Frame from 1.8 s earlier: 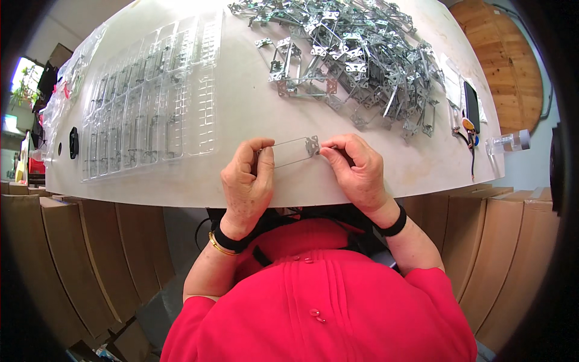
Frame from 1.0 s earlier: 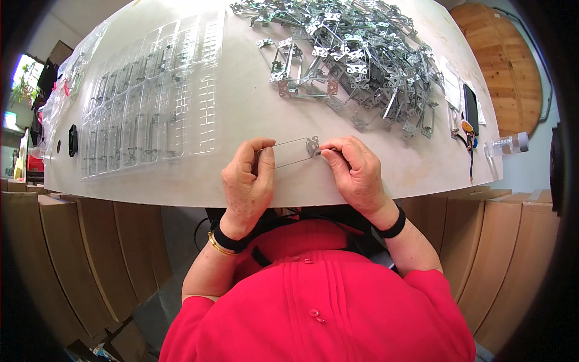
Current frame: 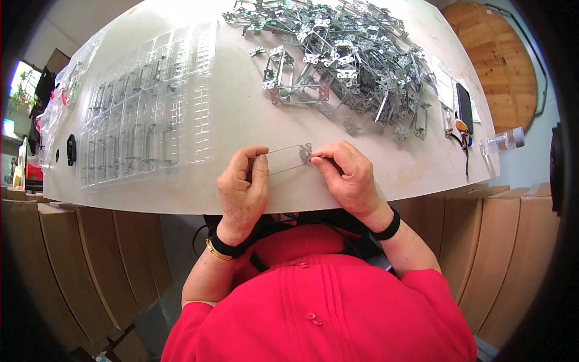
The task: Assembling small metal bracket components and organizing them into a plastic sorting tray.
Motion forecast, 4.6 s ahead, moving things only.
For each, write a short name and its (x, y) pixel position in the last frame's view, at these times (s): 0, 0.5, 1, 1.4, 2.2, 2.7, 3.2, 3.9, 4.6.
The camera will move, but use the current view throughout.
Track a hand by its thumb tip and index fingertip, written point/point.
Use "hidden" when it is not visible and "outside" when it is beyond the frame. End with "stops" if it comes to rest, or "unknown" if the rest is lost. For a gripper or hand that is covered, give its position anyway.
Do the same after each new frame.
rectangular metal bracket: (283, 160) (284, 160) (284, 160) (284, 160) (289, 158) (282, 159) (280, 162) (279, 161) (295, 170)
small thin metal pin tool: (318, 158) (320, 157) (320, 158) hidden hidden (315, 179) (317, 162) (316, 161) (334, 152)
left hand: (260, 157)/(263, 151) (262, 156)/(264, 151) (261, 156)/(264, 150) (261, 156)/(264, 150) (269, 157)/(264, 144) (269, 156)/(258, 139) (266, 159)/(267, 146) (279, 165)/(273, 148) (289, 180)/(290, 149)
right hand: (316, 161)/(320, 156) (317, 159)/(320, 155) (316, 160)/(319, 154) (315, 162)/(322, 158) (314, 158)/(322, 155) (304, 186)/(310, 180) (314, 166)/(313, 156) (316, 165)/(310, 155) (330, 153)/(332, 143)

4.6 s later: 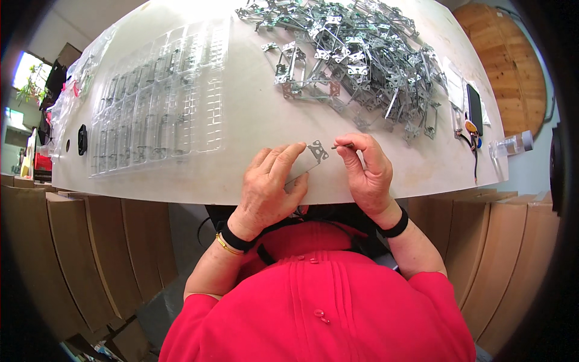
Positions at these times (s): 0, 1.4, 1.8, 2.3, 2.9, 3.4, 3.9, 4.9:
rectangular metal bracket: (304, 164) (311, 172) (311, 171) (312, 173) (311, 173) (312, 172) (312, 173) (305, 167)
left hand: (298, 174)/(300, 143) (303, 183)/(310, 153) (303, 184)/(311, 153) (304, 185)/(312, 154) (304, 185)/(311, 153) (304, 185)/(312, 153) (305, 185)/(312, 154) (302, 177)/(302, 147)
right hand: (339, 147)/(341, 138) (331, 150)/(335, 144) (331, 152)/(336, 145) (329, 156)/(335, 148) (327, 155)/(331, 147) (327, 156)/(334, 149) (327, 156)/(333, 148) (331, 155)/(333, 146)

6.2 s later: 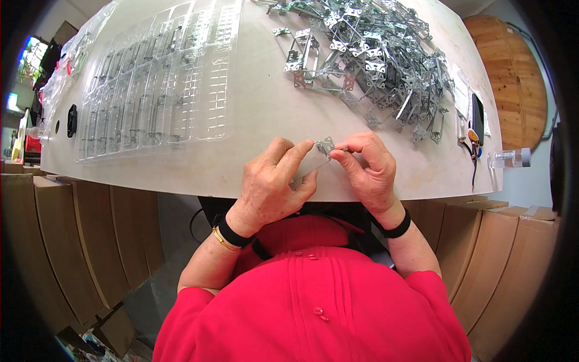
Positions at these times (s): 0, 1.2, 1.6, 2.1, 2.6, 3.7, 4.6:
rectangular metal bracket: (311, 161) (311, 162) (311, 163) (322, 161) (327, 156) (287, 156) (280, 157)
left hand: (307, 172)/(312, 142) (307, 171)/(311, 141) (307, 171)/(312, 142) (319, 174)/(317, 141) (323, 166)/(319, 138) (286, 170)/(269, 148) (177, 170)/(155, 157)
right hand: (331, 154)/(342, 149) (332, 154)/(338, 148) (332, 153)/(341, 147) (343, 150)/(348, 146) (336, 156)/(344, 151) (347, 143)/(354, 142) (352, 145)/(354, 145)

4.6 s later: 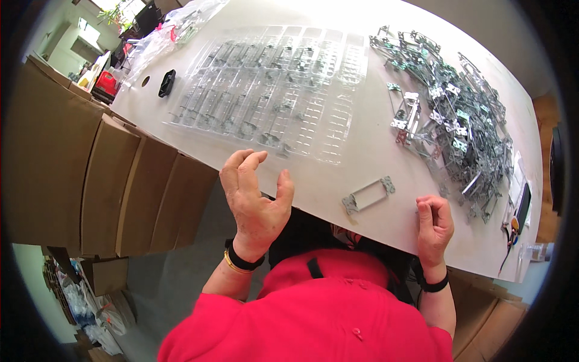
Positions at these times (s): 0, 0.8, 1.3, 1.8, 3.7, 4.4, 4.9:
rectangular metal bracket: (368, 195) (368, 195) (368, 195) (368, 195) (357, 196) (283, 118) (309, 122)
left hand: (278, 174)/(266, 156) (297, 161)/(267, 143) (291, 155)/(271, 147) (295, 154)/(272, 146) (333, 216)/(349, 203) (269, 145)/(276, 133) (288, 139)/(300, 125)

